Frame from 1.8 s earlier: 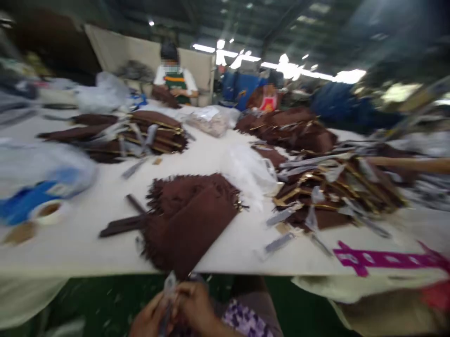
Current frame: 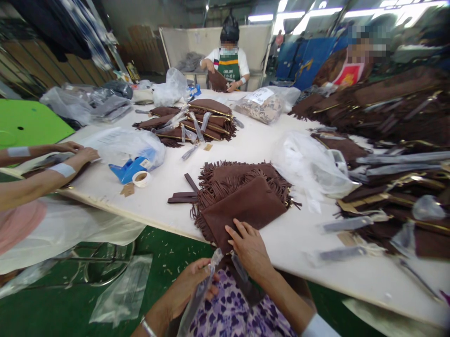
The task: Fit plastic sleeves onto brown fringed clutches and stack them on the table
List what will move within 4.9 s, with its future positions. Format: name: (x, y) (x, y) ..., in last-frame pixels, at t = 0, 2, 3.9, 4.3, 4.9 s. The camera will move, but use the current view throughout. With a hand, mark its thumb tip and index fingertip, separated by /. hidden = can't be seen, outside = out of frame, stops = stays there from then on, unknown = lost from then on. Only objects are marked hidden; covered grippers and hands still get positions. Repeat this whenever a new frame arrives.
brown fringed clutch: (243, 210) (242, 182) (236, 194) (239, 195) (243, 196)
left hand: (212, 268)/(216, 272) (219, 198)/(213, 192) unknown
right hand: (232, 241)/(227, 227) (284, 183)/(284, 178) (304, 170)/(302, 172) (307, 181)/(305, 183) (331, 176)/(327, 181)

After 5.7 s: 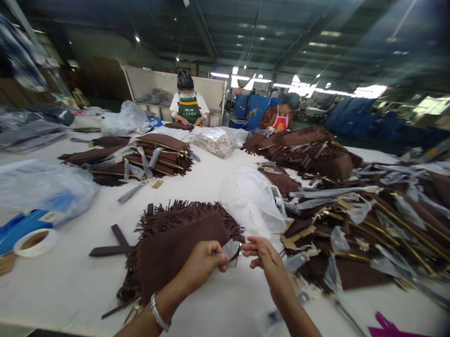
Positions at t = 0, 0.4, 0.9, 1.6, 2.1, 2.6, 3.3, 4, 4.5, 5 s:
clear plastic sleeve: (231, 250) (201, 290) outside outside outside outside outside outside outside outside
left hand: (228, 256)/(225, 262) (201, 297)/(201, 316) outside outside outside outside outside unknown
right hand: (259, 240)/(250, 239) (205, 292)/(207, 301) outside/(171, 330) outside outside outside outside unknown

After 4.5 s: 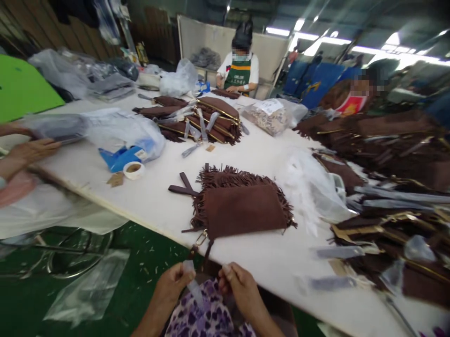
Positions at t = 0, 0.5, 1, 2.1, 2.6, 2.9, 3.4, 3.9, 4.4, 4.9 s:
brown fringed clutch: (243, 210) (245, 211) (243, 214) (242, 214) (242, 214) (244, 214) (236, 225) stops
clear plastic sleeve: (193, 284) (206, 286) (188, 305) (193, 300) (199, 303) (203, 293) (199, 294) (200, 291) (203, 290) (205, 290)
left hand: (195, 267)/(193, 273) (206, 269)/(209, 272) (193, 288)/(193, 292) (199, 289)/(190, 300) (206, 272)/(206, 290) (209, 264)/(210, 281) (196, 278)/(203, 283) (200, 268)/(204, 268) (203, 268)/(207, 266) (208, 274)/(208, 265)
right hand: (225, 265)/(220, 278) (218, 257)/(218, 270) (203, 262)/(207, 271) (201, 264)/(212, 274) (213, 262)/(215, 274) (223, 257)/(218, 252) (209, 260)/(210, 273) (210, 277)/(207, 279) (208, 275)/(208, 282) (214, 272)/(211, 283)

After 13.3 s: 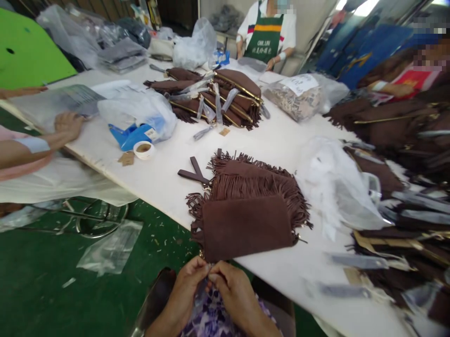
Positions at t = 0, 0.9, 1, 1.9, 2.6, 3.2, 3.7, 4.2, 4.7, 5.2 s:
brown fringed clutch: (246, 227) (241, 227) (240, 227) (241, 227) (242, 228) (241, 229) (241, 230) stops
clear plastic sleeve: (204, 290) (199, 289) (199, 289) (201, 291) (205, 295) (208, 297) (204, 299) (202, 301) (201, 306) (199, 305)
left hand: (210, 264)/(209, 273) (203, 264)/(204, 274) (201, 264)/(204, 275) (204, 263)/(207, 272) (209, 269)/(210, 265) (213, 273)/(216, 272) (212, 272)/(213, 274) (214, 275)/(212, 277) (211, 277)/(211, 276) (210, 281)/(212, 280)
right hand: (216, 273)/(210, 284) (214, 268)/(212, 277) (214, 268)/(212, 277) (217, 270)/(212, 272) (221, 272)/(213, 274) (221, 272)/(216, 278) (224, 273)/(217, 277) (221, 276)/(218, 280) (214, 272)/(215, 279) (212, 274)/(209, 275)

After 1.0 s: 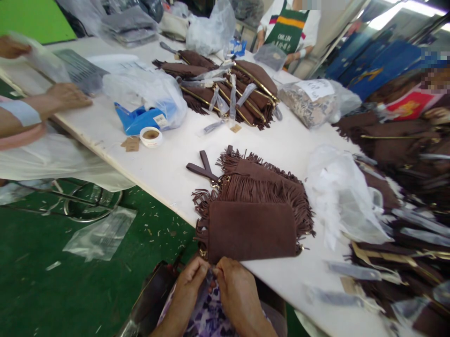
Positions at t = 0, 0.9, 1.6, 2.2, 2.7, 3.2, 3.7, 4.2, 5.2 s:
brown fringed clutch: (251, 230) (251, 231) (251, 231) (250, 232) (251, 233) (252, 233) (250, 238) (250, 236) (258, 237)
clear plastic sleeve: (206, 290) (209, 293) (212, 297) (214, 298) (211, 301) (209, 303) (205, 306) (203, 306) (216, 295)
left hand: (209, 264)/(211, 276) (213, 264)/(215, 273) (216, 270)/(217, 266) (219, 274)/(222, 273) (220, 274)/(220, 275) (221, 277)/(218, 278) (218, 278)/(217, 277) (215, 282)/(217, 281) (218, 272)/(213, 275)
right hand: (222, 269)/(219, 278) (225, 272)/(219, 274) (228, 274)/(220, 275) (228, 274)/(222, 279) (231, 275)/(224, 279) (228, 278)/(224, 282) (219, 273)/(219, 279) (218, 275)/(213, 275) (248, 261)/(234, 274)

